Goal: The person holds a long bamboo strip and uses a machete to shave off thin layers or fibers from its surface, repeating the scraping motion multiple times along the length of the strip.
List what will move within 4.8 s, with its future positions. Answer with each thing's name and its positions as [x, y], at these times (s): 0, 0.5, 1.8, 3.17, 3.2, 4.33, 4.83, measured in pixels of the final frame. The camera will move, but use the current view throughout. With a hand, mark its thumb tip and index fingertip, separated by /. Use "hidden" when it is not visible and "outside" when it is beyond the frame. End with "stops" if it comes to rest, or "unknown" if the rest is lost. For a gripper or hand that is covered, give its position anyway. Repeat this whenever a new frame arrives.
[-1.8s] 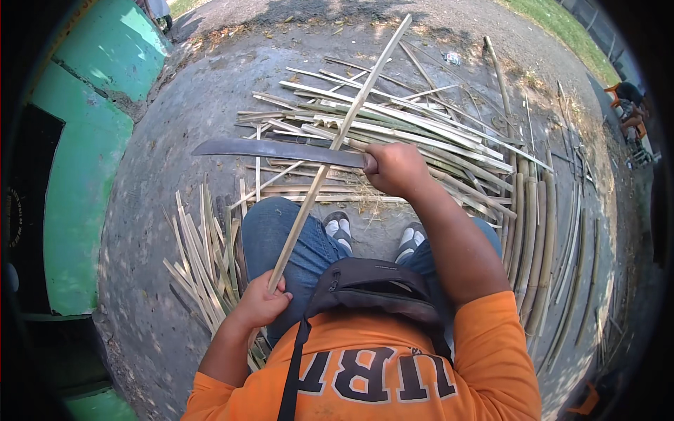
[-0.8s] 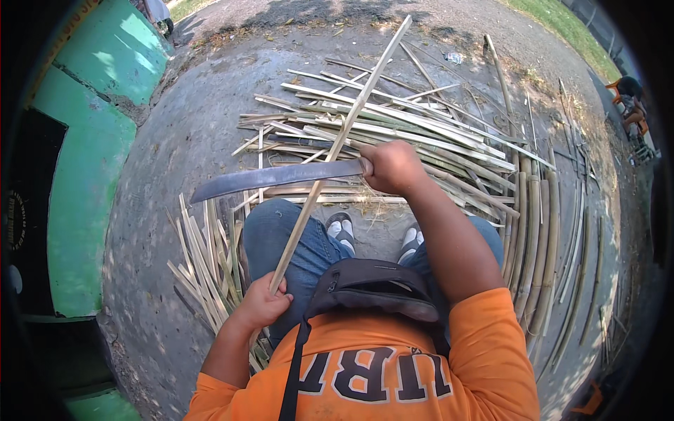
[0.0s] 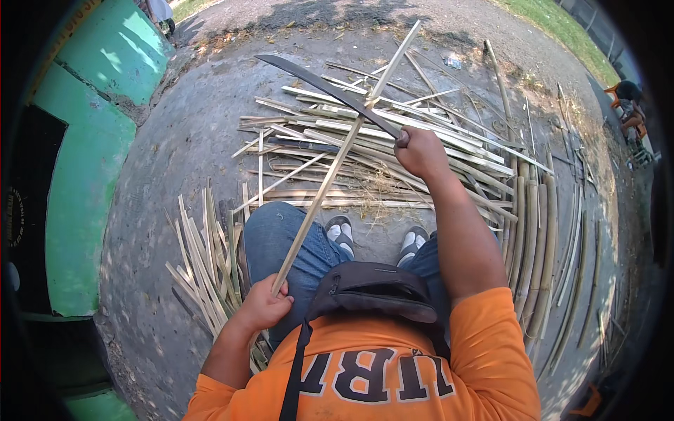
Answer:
machete with wooden handle: [342, 97] [297, 190] [406, 59] [504, 136] [503, 135] [493, 131] [488, 131]
long bamboo strip: [340, 158] [338, 159] [339, 142] stops
right hand: [397, 139]/[400, 142] [370, 168]/[374, 166] [411, 117]/[420, 122] [489, 114]/[488, 122] [489, 115]/[488, 123] [477, 114]/[476, 121] [474, 114]/[473, 122]

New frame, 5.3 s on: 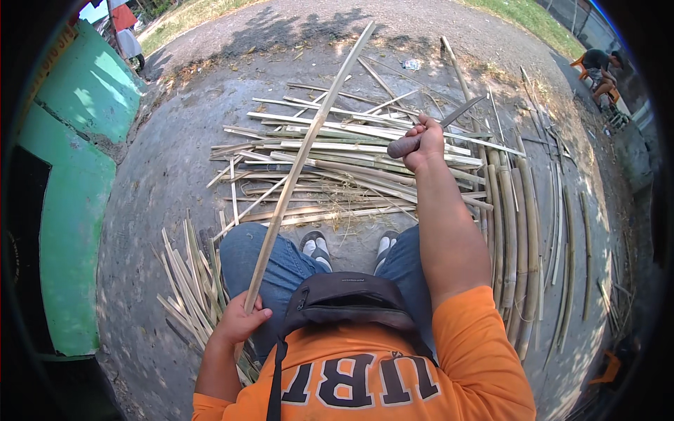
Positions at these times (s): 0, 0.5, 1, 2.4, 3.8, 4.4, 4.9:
machete with wooden handle: [441, 124] [435, 123] [434, 122] [253, 222] [263, 211] [250, 228] [250, 227]
long bamboo strip: [297, 162] [297, 161] [300, 159] [293, 174] [280, 183] stops
right hand: [421, 114]/[422, 121] [416, 112]/[417, 118] [414, 113]/[415, 119] [319, 211]/[324, 212] [328, 197]/[332, 196] [311, 207]/[318, 205] [309, 205]/[316, 201]

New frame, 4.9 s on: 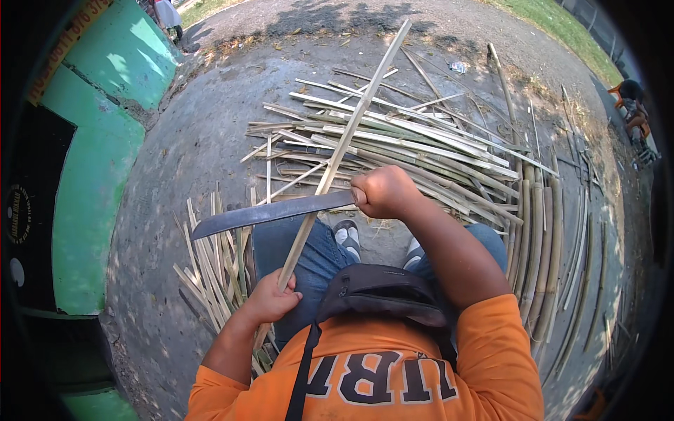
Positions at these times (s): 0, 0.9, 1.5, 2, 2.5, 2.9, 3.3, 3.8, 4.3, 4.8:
machete with wooden handle: [291, 207] [319, 163] [311, 167] [302, 211] [312, 175] [328, 137] [310, 170] [333, 148] [315, 164] [361, 100]
long bamboo strip: [332, 166] [343, 157] [344, 152] [345, 153] [347, 150] [347, 150] [345, 152] [352, 157] [340, 147] [341, 146]
right hand: [355, 193]/[362, 190] [388, 168]/[390, 167] [379, 175]/[381, 175] [362, 195]/[366, 195] [380, 176]/[379, 175] [398, 156]/[398, 158] [382, 172]/[383, 171] [399, 163]/[400, 165] [386, 177]/[389, 176] [409, 145]/[410, 147]

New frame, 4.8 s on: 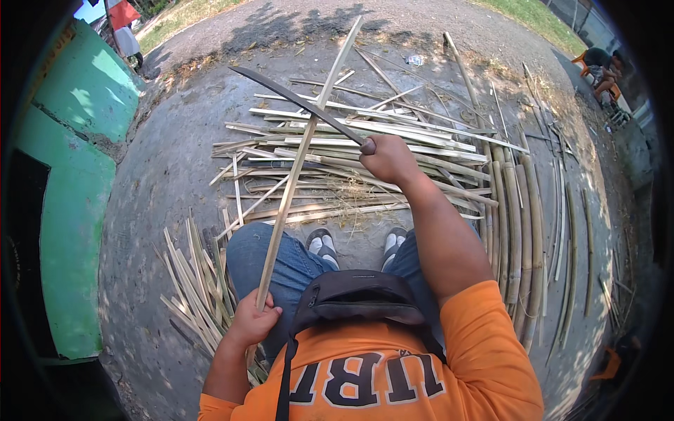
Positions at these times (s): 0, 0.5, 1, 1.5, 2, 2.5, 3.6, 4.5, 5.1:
machete with wooden handle: [314, 109] [275, 191] [277, 177] [275, 171] [268, 166] [267, 157] [266, 159] [259, 217] [284, 150]
long bamboo strip: [299, 158] [308, 157] [307, 157] [330, 166] [321, 159] [319, 151] [307, 151] [296, 162] [298, 170]
right hand: [367, 147]/[368, 148] [348, 181]/[348, 176] [351, 166]/[356, 167] [350, 165]/[355, 161] [349, 165]/[352, 159] [352, 158]/[354, 158] [348, 162]/[351, 157] [325, 198]/[330, 196] [352, 160]/[355, 162]

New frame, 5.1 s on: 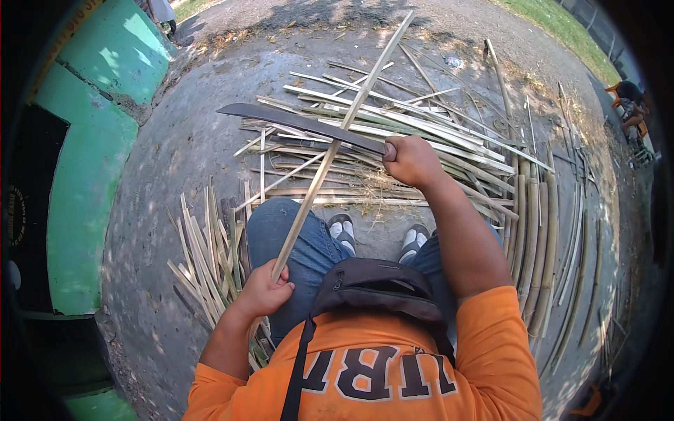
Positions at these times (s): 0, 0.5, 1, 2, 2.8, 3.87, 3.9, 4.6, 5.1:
machete with wooden handle: [321, 128] [304, 175] [304, 181] [330, 126] [370, 63] [427, 72] [430, 73] [429, 79] [377, 74]
long bamboo strip: [333, 151] [341, 154] [345, 159] [345, 151] [344, 138] [365, 142] [365, 142] [374, 152] [364, 136]
left hand: [295, 285]/[286, 278] [296, 282]/[288, 280] [302, 280]/[288, 279] [300, 283]/[285, 279] [295, 284]/[281, 276] [303, 305]/[295, 285] [303, 304]/[295, 285] [327, 264]/[323, 226] [331, 246]/[333, 238]
right hand: [389, 149]/[391, 151] [379, 177]/[382, 177] [382, 177]/[384, 177] [399, 143]/[401, 147] [396, 128]/[409, 133] [399, 119]/[397, 126] [401, 114]/[397, 123] [388, 128]/[393, 143] [360, 143]/[366, 159]

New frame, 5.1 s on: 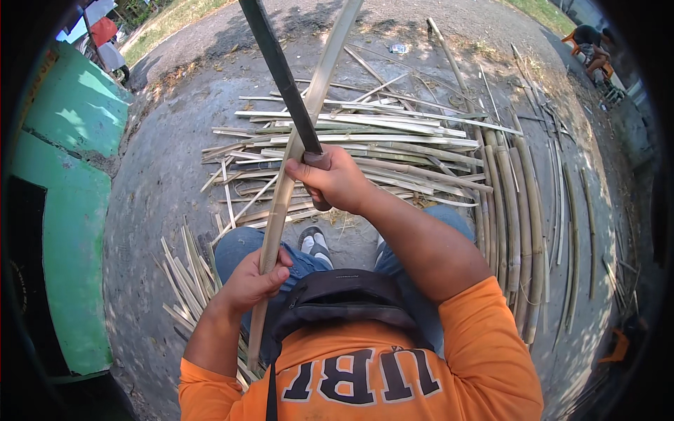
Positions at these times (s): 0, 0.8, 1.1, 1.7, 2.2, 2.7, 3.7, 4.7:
machete with wooden handle: [290, 93] [288, 67] [287, 61] [278, 67] [250, 212] [252, 207] [255, 171] [251, 187]
long bamboo strip: [293, 158] [292, 164] [297, 163] [291, 160] [284, 164] [281, 173] [274, 184] hidden
left hand: [285, 271]/[290, 261] [283, 274]/[274, 271] [286, 275]/[281, 265] [285, 270]/[280, 266] [288, 272]/[276, 265] stops
right hand: [286, 167]/[299, 180] [313, 141]/[325, 146] [311, 145]/[320, 144] [327, 133]/[344, 134] [314, 187]/[321, 180] [322, 184]/[326, 180] [324, 168]/[330, 169] [321, 172]/[327, 173]

